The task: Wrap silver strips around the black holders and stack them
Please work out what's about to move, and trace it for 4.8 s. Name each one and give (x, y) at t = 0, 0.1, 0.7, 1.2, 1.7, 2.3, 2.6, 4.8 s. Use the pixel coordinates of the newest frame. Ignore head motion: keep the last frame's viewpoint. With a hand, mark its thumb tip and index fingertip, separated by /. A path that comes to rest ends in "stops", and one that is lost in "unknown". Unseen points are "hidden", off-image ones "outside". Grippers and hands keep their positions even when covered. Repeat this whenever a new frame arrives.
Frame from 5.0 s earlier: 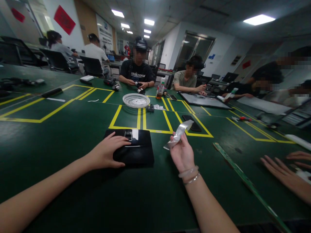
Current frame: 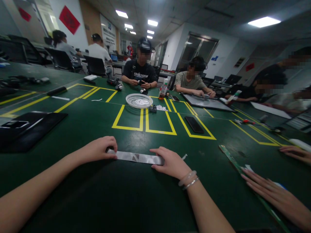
black rectangular holder plate: (27, 129) (27, 129) (31, 125) (46, 125) (133, 150) (134, 153) (132, 152) hidden
silver flat ribbon strip: (145, 159) (145, 158) (146, 156) (159, 133) (190, 136) (185, 120) (122, 159) hidden
left hand: (117, 156)/(115, 152) (116, 154)/(113, 153) (65, 124)/(52, 135) (65, 127)/(45, 127) (127, 167)/(135, 146) (130, 173)/(139, 157) (131, 174)/(136, 164) unknown
right hand: (155, 166)/(150, 151) (157, 166)/(150, 151) (170, 162)/(159, 147) (169, 142)/(166, 134) (192, 137)/(189, 138) (164, 144)/(165, 130) (150, 164)/(146, 154) unknown

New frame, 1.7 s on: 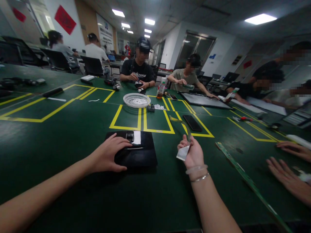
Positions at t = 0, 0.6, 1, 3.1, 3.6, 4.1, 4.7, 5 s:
black rectangular holder plate: (130, 150) (131, 153) (130, 152) hidden hidden (40, 127) (40, 127) (62, 126)
silver flat ribbon strip: (187, 135) (182, 119) (119, 159) hidden hidden (58, 130) (125, 143) (161, 116)
left hand: (125, 167)/(132, 146) (128, 172)/(136, 156) (128, 174)/(134, 163) unknown
right hand: (190, 135)/(187, 136) (161, 142)/(162, 129) (148, 163)/(144, 153) unknown

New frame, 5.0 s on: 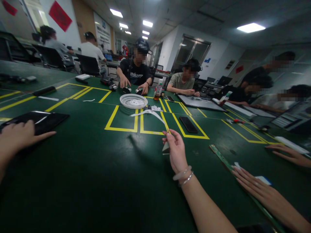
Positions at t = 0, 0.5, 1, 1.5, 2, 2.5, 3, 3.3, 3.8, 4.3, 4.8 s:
black rectangular holder plate: (53, 127) (84, 126) (127, 154) (126, 153) (125, 153) (58, 122) (15, 132) (15, 132) (15, 132) (64, 135) (105, 137)
silver flat ribbon strip: (158, 117) (173, 133) (172, 126) (113, 160) (115, 160) (59, 129) (34, 131) (53, 131) (118, 151) (173, 122) (177, 133)
right hand: (167, 133)/(168, 130) (175, 132)/(173, 132) (172, 133)/(172, 127) (144, 162)/(139, 158) (148, 152)/(143, 148) (154, 146)/(148, 142) (153, 148)/(146, 144) (151, 150)/(144, 146) (142, 160)/(138, 150) (175, 132)/(173, 133) (177, 133)/(176, 133)

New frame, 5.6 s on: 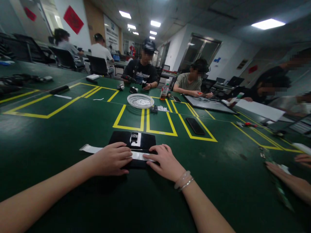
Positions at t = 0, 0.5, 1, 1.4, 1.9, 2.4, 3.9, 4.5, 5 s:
black rectangular holder plate: (131, 150) (131, 150) (114, 135) (47, 115) (37, 124) (36, 123) (50, 123) (134, 149) (131, 148)
silver flat ribbon strip: (121, 153) (121, 154) (102, 142) (54, 121) (46, 125) (58, 130) (190, 133) (190, 116) (123, 149)
left hand: (128, 170)/(133, 163) (129, 167)/(137, 145) (116, 149)/(122, 131) (70, 118)/(58, 113) (68, 123)/(56, 125) (69, 125)/(60, 124) (69, 129)/(60, 129) (128, 165)/(136, 144) (128, 167)/(134, 158)
right hand: (148, 162)/(143, 158) (160, 152)/(150, 147) (151, 153)/(153, 151) (158, 146)/(156, 150) (161, 144)/(159, 155) (158, 146)/(156, 155) (189, 136)/(187, 137) (175, 137)/(176, 128) (151, 159)/(146, 151)

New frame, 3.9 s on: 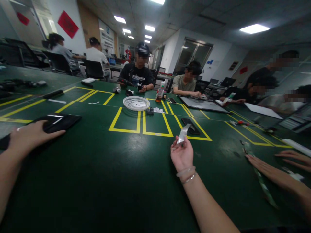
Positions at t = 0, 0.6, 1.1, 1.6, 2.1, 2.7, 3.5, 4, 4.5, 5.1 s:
black rectangular holder plate: (44, 128) (129, 151) (127, 150) (126, 150) (126, 150) (121, 148) (17, 130) (15, 131) (15, 131) (22, 130)
silver flat ribbon strip: (184, 133) (182, 116) (118, 152) (117, 152) (115, 154) (111, 153) (23, 138) (47, 132) (117, 153) (172, 124)
left hand: (63, 133)/(54, 133) (124, 167)/(132, 145) (124, 170)/(129, 160) (120, 169)/(128, 150) (124, 169)/(130, 148) (122, 163)/(128, 143) (51, 129)/(36, 128) (69, 127)/(64, 120) (111, 155)/(120, 146) (54, 127)/(29, 122)
right hand: (183, 136)/(181, 137) (169, 138)/(170, 128) (146, 160)/(142, 153) (147, 157)/(143, 153) (139, 163)/(136, 155) (148, 154)/(142, 146) (152, 147)/(153, 149) (151, 149)/(150, 150) (137, 171)/(134, 155) (175, 133)/(174, 133)

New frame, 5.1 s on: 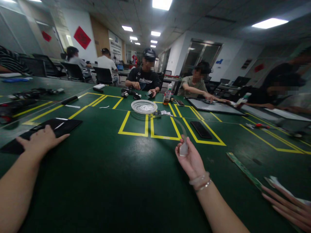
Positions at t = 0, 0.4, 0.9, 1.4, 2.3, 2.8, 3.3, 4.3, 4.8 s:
black rectangular holder plate: (45, 133) (82, 140) (133, 149) (132, 151) (132, 151) (132, 151) (132, 151) (117, 136) (42, 133)
silver flat ribbon strip: (182, 127) (184, 137) (190, 133) (187, 119) (121, 155) (121, 156) (120, 158) (107, 142) (47, 135)
right hand: (185, 137)/(184, 137) (184, 138)/(182, 137) (184, 139)/(186, 133) (165, 150)/(163, 138) (149, 167)/(142, 156) (151, 165)/(141, 159) (150, 167)/(141, 157) (155, 161)/(147, 157) (160, 164)/(161, 172)

